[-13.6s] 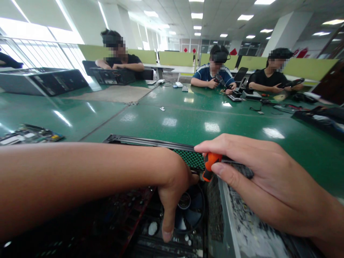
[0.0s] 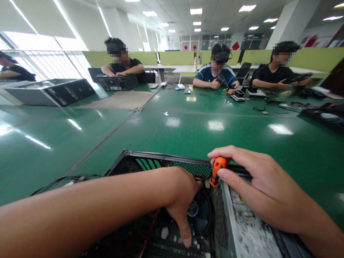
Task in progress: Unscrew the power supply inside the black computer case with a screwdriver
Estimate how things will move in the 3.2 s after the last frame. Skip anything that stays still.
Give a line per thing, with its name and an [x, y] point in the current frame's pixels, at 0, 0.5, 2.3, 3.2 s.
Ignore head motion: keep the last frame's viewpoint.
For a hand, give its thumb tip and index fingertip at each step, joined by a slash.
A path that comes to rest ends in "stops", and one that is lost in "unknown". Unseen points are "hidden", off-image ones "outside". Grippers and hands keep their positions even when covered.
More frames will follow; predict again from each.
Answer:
orange and black screwdriver: [218, 170] [219, 173] [219, 222] [231, 205]
left hand: [182, 238]/[205, 179] [183, 239]/[204, 182] [175, 239]/[203, 209] [176, 240]/[207, 189]
right hand: [222, 171]/[209, 161] [221, 179]/[211, 173] [226, 228]/[208, 235] [238, 212]/[219, 197]

